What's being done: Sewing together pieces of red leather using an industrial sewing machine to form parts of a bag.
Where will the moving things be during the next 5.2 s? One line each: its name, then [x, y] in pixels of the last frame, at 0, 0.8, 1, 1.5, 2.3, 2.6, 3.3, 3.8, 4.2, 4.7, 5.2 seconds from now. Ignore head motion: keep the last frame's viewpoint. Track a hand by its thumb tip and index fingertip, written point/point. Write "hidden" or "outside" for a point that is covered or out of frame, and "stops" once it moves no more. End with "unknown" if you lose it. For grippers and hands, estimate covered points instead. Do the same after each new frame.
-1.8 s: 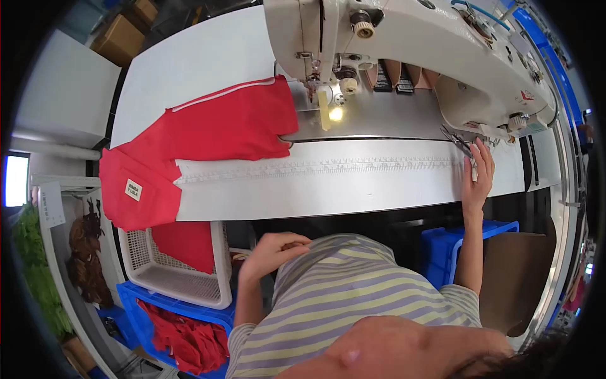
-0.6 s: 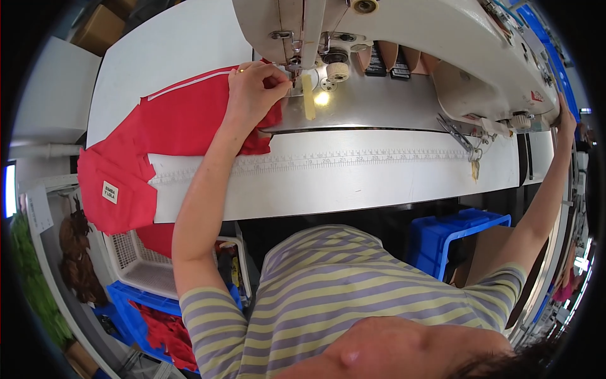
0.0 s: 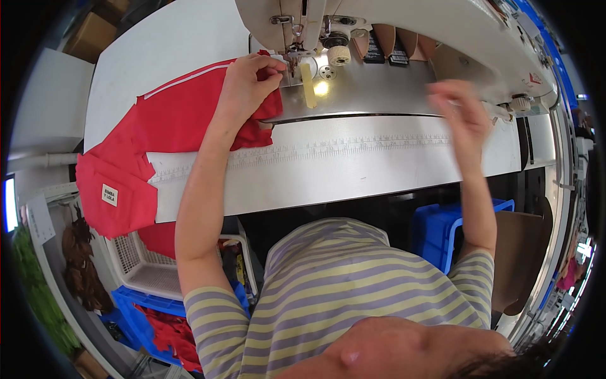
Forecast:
red sewing thread: [286, 72] [297, 67] [292, 58] [315, 58] [315, 80] [311, 83] [295, 98] [291, 85] [299, 109] [305, 115] [304, 104]
sewing machine handwheel: [555, 87] [555, 87] [555, 87] [555, 87] [555, 87] [555, 87] [554, 100] [557, 98] [557, 99] [561, 105] [557, 97]
left hand: [278, 76]/[280, 65] [284, 67]/[283, 62] [272, 59]/[274, 45] [310, 57]/[307, 39] [294, 68]/[303, 61] [285, 94]/[294, 78] [285, 116]/[286, 112] [278, 94]/[282, 90] [286, 117]/[294, 113] [290, 126]/[296, 121] [281, 137]/[289, 133]
right hand: [437, 96]/[434, 85] [307, 76]/[305, 71] [315, 69]/[318, 71] [319, 76]/[326, 81] [327, 108]/[328, 108] [328, 113]/[328, 115] [552, 76]/[556, 84] [564, 103]/[557, 97] [566, 102]/[556, 96] [567, 105]/[567, 103] [318, 81]/[321, 66]

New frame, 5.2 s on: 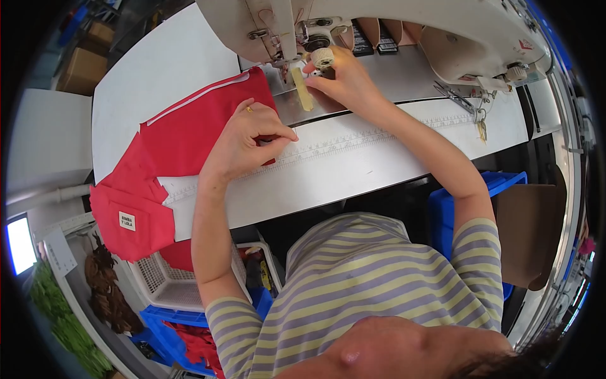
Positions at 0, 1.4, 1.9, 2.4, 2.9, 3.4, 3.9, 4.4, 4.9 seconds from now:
red zippered bag lining: [197, 125] [197, 125] [197, 125] [276, 174] [266, 218] [257, 163] [264, 153] [273, 155] [275, 182]
red sewing thread: [297, 109] [356, 101] [363, 71] [384, 80] stops
left hand: [281, 145]/[287, 140] [258, 98]/[257, 91] [229, 145]/[228, 131] [310, 187]/[303, 186] [228, 251]/[228, 244] [310, 169]/[296, 152] [309, 172]/[296, 166] [276, 154]/[268, 146] [284, 158]/[279, 148]
right hand: [308, 84]/[308, 68] [356, 98]/[355, 94] [385, 89]/[385, 80] [310, 169]/[301, 170] [328, 131]/[291, 119] [315, 141]/[303, 147] [303, 159]/[308, 164] [317, 153]/[305, 121] [321, 179]/[326, 149]

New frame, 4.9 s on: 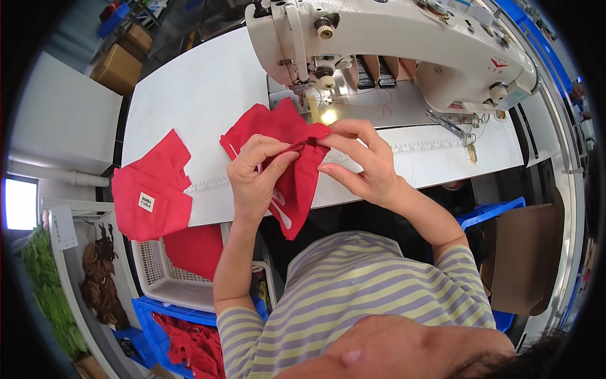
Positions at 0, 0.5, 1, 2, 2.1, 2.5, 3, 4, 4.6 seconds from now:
red zippered bag lining: [284, 161] [285, 168] [285, 163] [277, 160] [277, 160] [269, 164] [272, 159] [266, 135] [269, 127]
left hand: [293, 154]/[290, 146] [300, 160]/[298, 148] [274, 141]/[274, 140] [242, 142]/[242, 136] [242, 142]/[242, 136] [242, 138]/[242, 130] [248, 141]/[249, 135] [293, 108]/[288, 107] [295, 102]/[292, 87]
right hand: [320, 170]/[324, 145] [318, 170]/[313, 159] [318, 162]/[328, 150] [305, 158]/[301, 158] [308, 157]/[305, 159] [296, 157]/[300, 145] [305, 145]/[302, 146] [322, 151]/[316, 142] [321, 140]/[314, 130]

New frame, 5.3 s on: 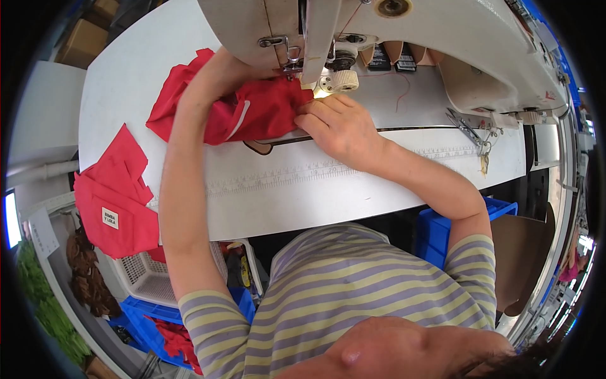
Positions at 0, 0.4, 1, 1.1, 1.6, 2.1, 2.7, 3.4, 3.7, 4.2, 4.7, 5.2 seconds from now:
red zippered bag lining: [237, 106] [216, 106] [207, 92] [203, 88] [196, 70] [145, 92] [251, 154] [257, 145] [270, 156] [261, 195] [250, 179] [242, 203]
left hand: [272, 71]/[265, 53] [277, 125]/[286, 112] [278, 110]/[284, 99] [277, 102]/[284, 91] [264, 94]/[273, 84] [75, 105]/[73, 93] [298, 189]/[290, 177] [315, 184]/[301, 167] [307, 183]/[295, 164] [253, 184]/[251, 170] [234, 179]/[234, 183] [220, 175]/[214, 173]
right hand: [313, 130]/[314, 125] [314, 136]/[305, 124] [319, 113]/[308, 105] [320, 107]/[308, 97] [345, 119]/[329, 105] [338, 118]/[328, 109] [315, 165]/[305, 154] [315, 170]/[305, 150] [307, 172]/[296, 160] [320, 199]/[330, 178] [284, 218]/[312, 196] [297, 202]/[301, 185]

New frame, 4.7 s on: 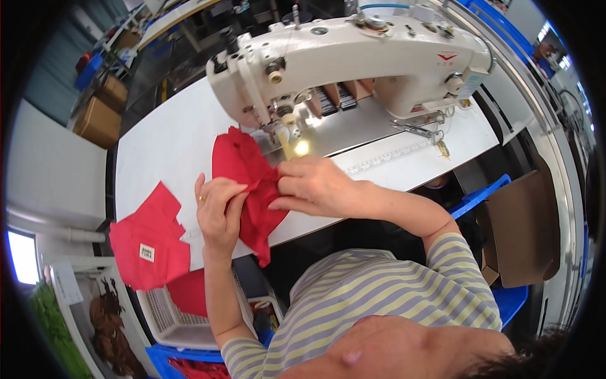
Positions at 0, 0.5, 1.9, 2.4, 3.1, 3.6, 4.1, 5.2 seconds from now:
red zippered bag lining: [251, 185] [245, 202] [166, 237] [238, 169] [241, 152] [224, 141] [224, 139] [202, 146]
left hand: [242, 189]/[242, 188] [234, 189]/[230, 188] [146, 214]/[151, 212] [268, 146]/[265, 142] [270, 136]/[264, 122] [277, 164]/[278, 150] [265, 159]/[272, 147] [224, 170]/[219, 158]
right hand: [275, 208]/[290, 192] [282, 197]/[281, 183] [213, 253]/[197, 243] [297, 184]/[286, 176] [296, 171]/[289, 164] [300, 174]/[293, 167] [301, 159]/[290, 155] [261, 188]/[247, 160]

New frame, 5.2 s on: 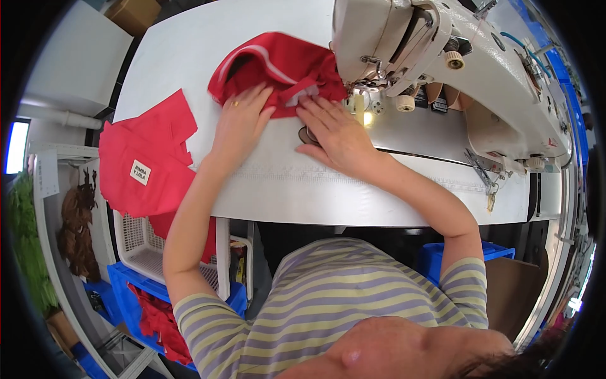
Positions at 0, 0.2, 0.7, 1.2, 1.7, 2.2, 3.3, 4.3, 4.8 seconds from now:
red zippered bag lining: [276, 74] [259, 134] [248, 182] [219, 258] [173, 320] [170, 326] stops
red fabric panel with label: [147, 159] [147, 159] [147, 159] [147, 159] [147, 159] [147, 159] [245, 241] [352, 223] [353, 216]
plain red fabric panel: [163, 226] [163, 226] [163, 226] [163, 226] [163, 226] [184, 221] [220, 336] [349, 247] [357, 238]
left hand: [271, 106]/[269, 90] [210, 174]/[197, 158] [169, 174]/[169, 164] [211, 249]/[209, 236] [178, 308]/[177, 312] [210, 197]/[213, 185] [206, 298]/[204, 289] [341, 202]/[340, 195] [346, 200]/[340, 194]
right hand: [306, 147]/[305, 108] [302, 200]/[290, 172] [322, 141]/[316, 138] [339, 114]/[328, 108] [337, 125]/[329, 117] [225, 172]/[229, 162] [271, 213]/[261, 210] [353, 208]/[354, 202] [362, 206]/[359, 198]

